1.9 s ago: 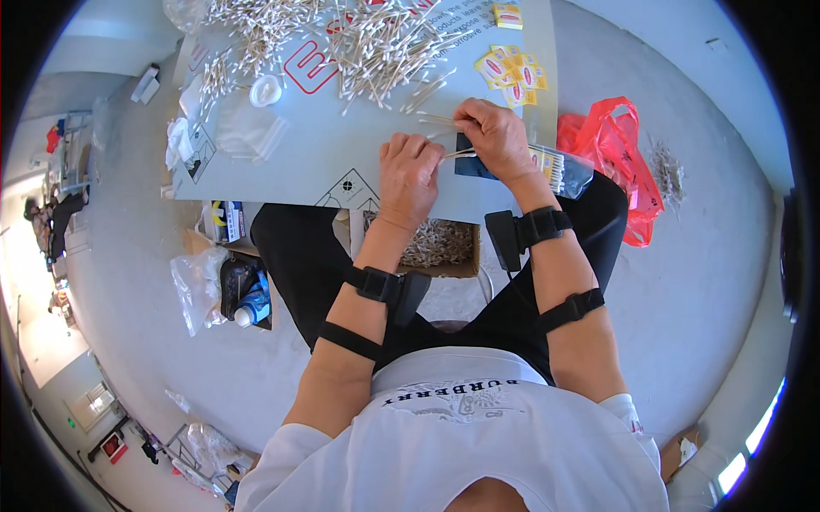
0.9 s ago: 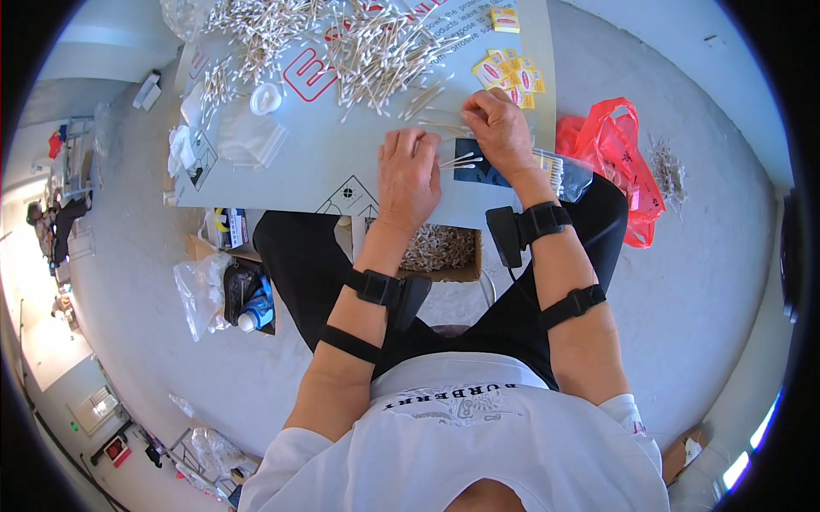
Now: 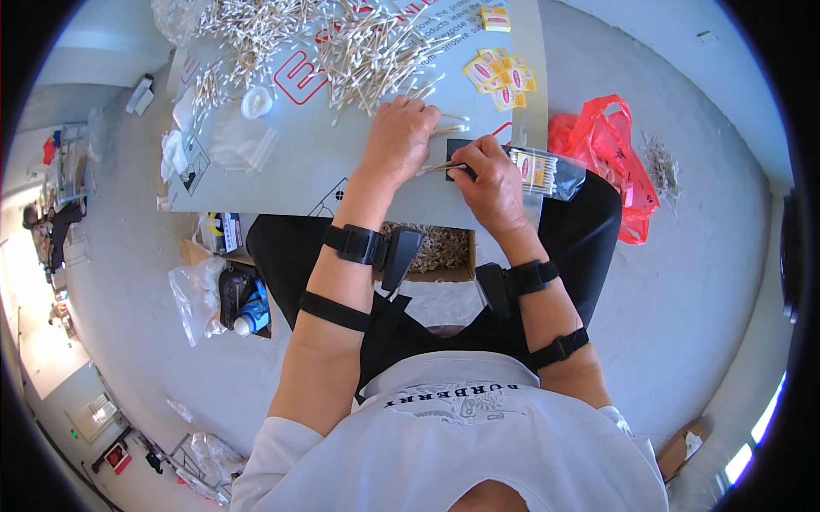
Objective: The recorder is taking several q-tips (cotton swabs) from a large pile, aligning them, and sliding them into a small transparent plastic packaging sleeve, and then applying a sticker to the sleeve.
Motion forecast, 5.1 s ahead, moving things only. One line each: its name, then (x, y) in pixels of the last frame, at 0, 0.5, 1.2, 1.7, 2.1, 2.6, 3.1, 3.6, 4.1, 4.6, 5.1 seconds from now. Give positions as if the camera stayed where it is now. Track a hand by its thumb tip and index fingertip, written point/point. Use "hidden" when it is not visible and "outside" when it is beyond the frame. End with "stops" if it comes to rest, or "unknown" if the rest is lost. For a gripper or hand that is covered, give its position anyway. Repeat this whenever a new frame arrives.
left hand: (419, 131)/(428, 127) (419, 135)/(422, 131) (419, 154)/(419, 149) (430, 133)/(428, 129) (424, 198)/(422, 197) (427, 118)/(431, 112) (424, 163)/(431, 153) (423, 167)/(425, 163) (423, 158)/(424, 156) (424, 151)/(425, 149) (425, 158)/(424, 157)

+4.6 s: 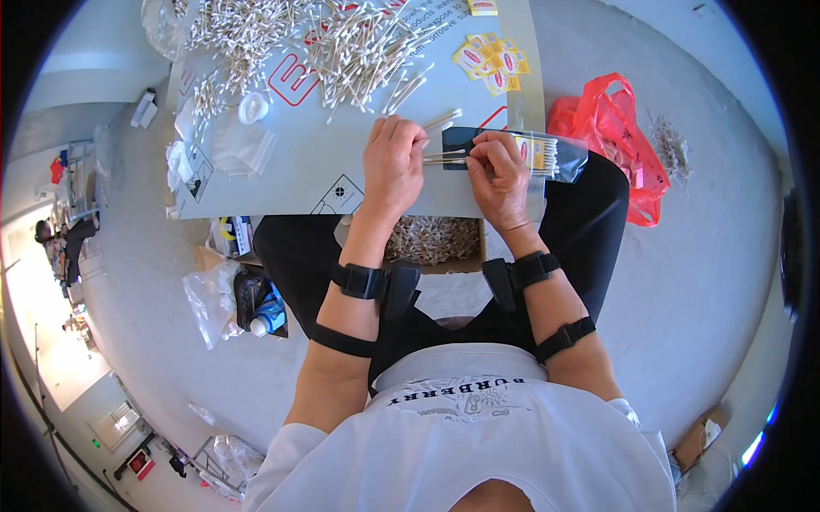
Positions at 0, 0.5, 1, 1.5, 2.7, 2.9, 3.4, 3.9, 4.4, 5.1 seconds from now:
left hand: (420, 142)/(420, 140) (421, 149)/(419, 148) (414, 182)/(410, 180) (410, 167)/(407, 162) (402, 102)/(390, 101) (399, 107)/(391, 107) (407, 114)/(401, 111) (409, 105)/(404, 106) (425, 121)/(421, 121) (425, 109)/(419, 108)

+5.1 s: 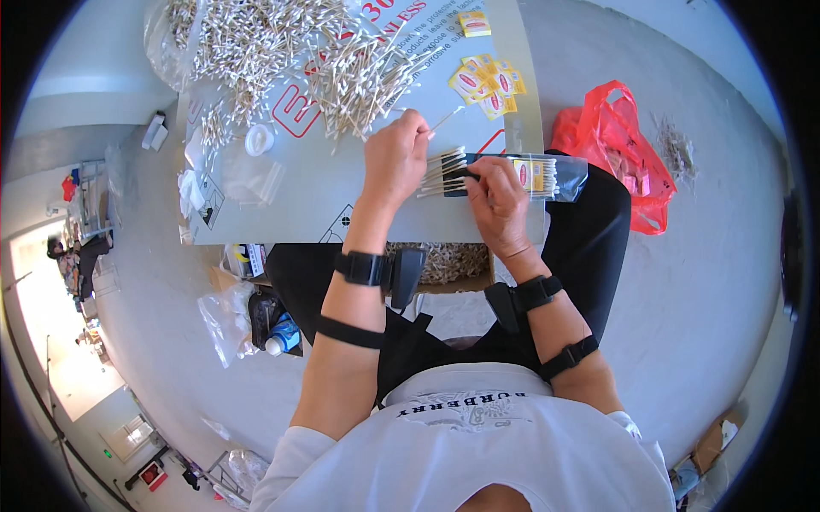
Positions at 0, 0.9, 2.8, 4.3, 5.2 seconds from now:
left hand: (425, 135)/(418, 134) (399, 133)/(393, 131) (375, 132)/(377, 124) (400, 130)/(391, 130) (403, 136)/(412, 127)
right hand: (470, 182)/(473, 170) (458, 198)/(463, 188) (437, 135)/(438, 135) (444, 190)/(444, 187) (463, 179)/(463, 170)

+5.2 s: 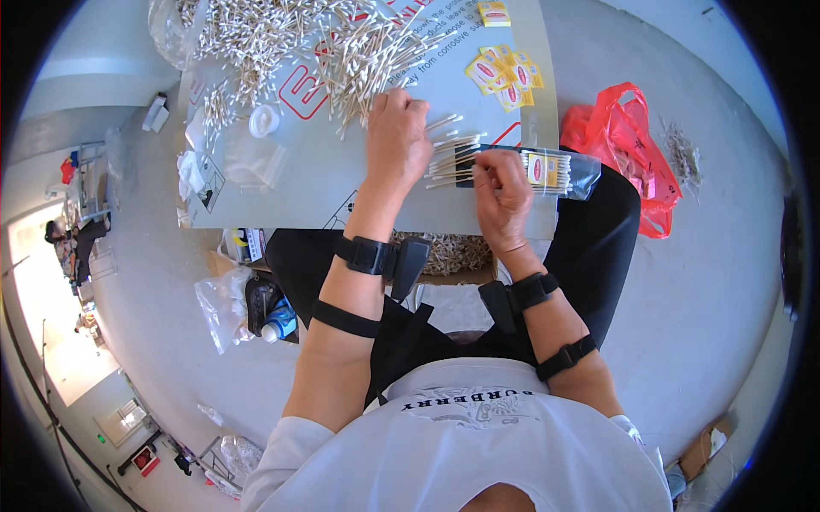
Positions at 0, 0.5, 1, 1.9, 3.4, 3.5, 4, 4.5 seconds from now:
left hand: (416, 123)/(426, 115) (399, 136)/(394, 112) (398, 130)/(391, 110) (451, 153)/(421, 109) (407, 178)/(404, 182) (400, 176)/(398, 181) (397, 157)/(389, 156) (425, 121)/(428, 121)
right hand: (476, 171)/(478, 161) (494, 122)/(486, 103) (503, 133)/(494, 114) (508, 141)/(500, 117) (458, 178)/(465, 172) (440, 197)/(451, 193) (469, 200)/(472, 198) (472, 192)/(478, 193)

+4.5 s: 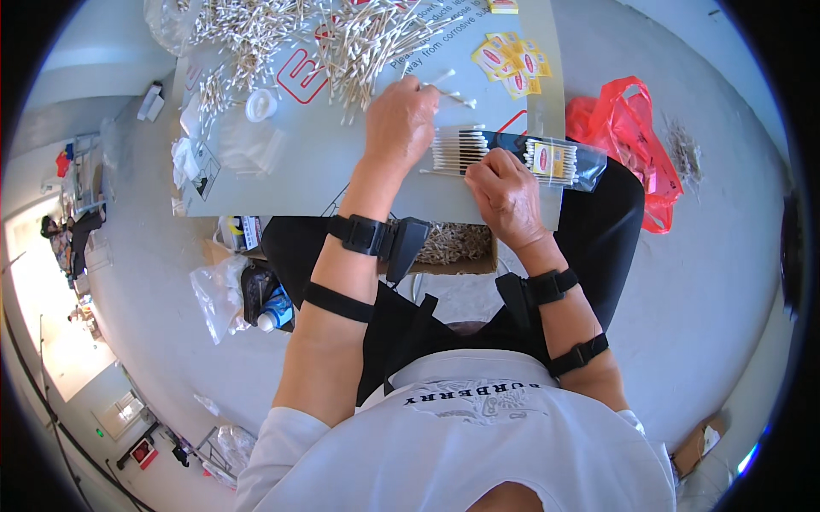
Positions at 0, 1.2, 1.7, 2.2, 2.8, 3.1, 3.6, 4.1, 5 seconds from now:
bunch of cotton swabs: (460, 150) (465, 151) (465, 150) (466, 149) (469, 149) (469, 148) (476, 149) (489, 145) (529, 157)
left hand: (426, 107)/(429, 106) (434, 128)/(438, 123) (428, 118)/(421, 94) (460, 171)/(441, 111) (445, 123)/(421, 88) (437, 125)/(418, 89) (480, 178)/(464, 121) (493, 177)/(475, 121) (519, 140)/(503, 96)
right hand: (474, 180)/(481, 181) (465, 57)/(462, 52) (495, 122)/(491, 97) (484, 175)/(479, 123) (494, 124)/(493, 98) (509, 124)/(504, 98) (488, 167)/(482, 130) (532, 173)/(555, 129) (578, 138)/(562, 134)

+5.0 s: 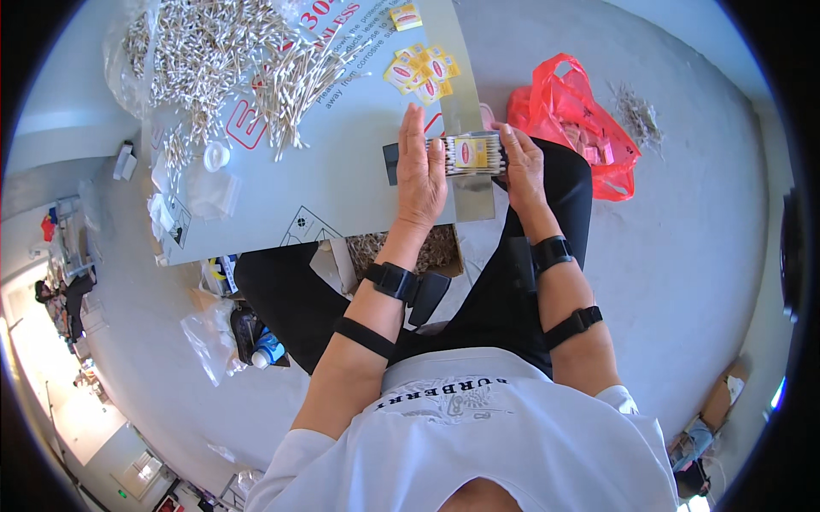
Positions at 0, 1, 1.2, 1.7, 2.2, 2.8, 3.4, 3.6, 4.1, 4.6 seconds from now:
small bunch of cotton swabs: hidden hidden hidden hidden (346, 159) (373, 179) (373, 178) (376, 177) (383, 170) (375, 171)
left hand: (440, 141)/(418, 104) (390, 135)/(386, 118) (321, 157)/(312, 149) (308, 155)/(300, 157) (318, 176)/(313, 165) (314, 155)/(296, 156) (344, 162)/(338, 156) (353, 166)/(348, 158) (357, 163)/(357, 156) (305, 126)/(290, 130)
right hand: (506, 126)/(493, 127) (517, 127)/(515, 129) (500, 138)/(509, 124) (386, 174)/(385, 171) (385, 170)/(374, 143) (390, 179)/(393, 173) (392, 180)/(394, 173) (394, 182)/(398, 168) stops

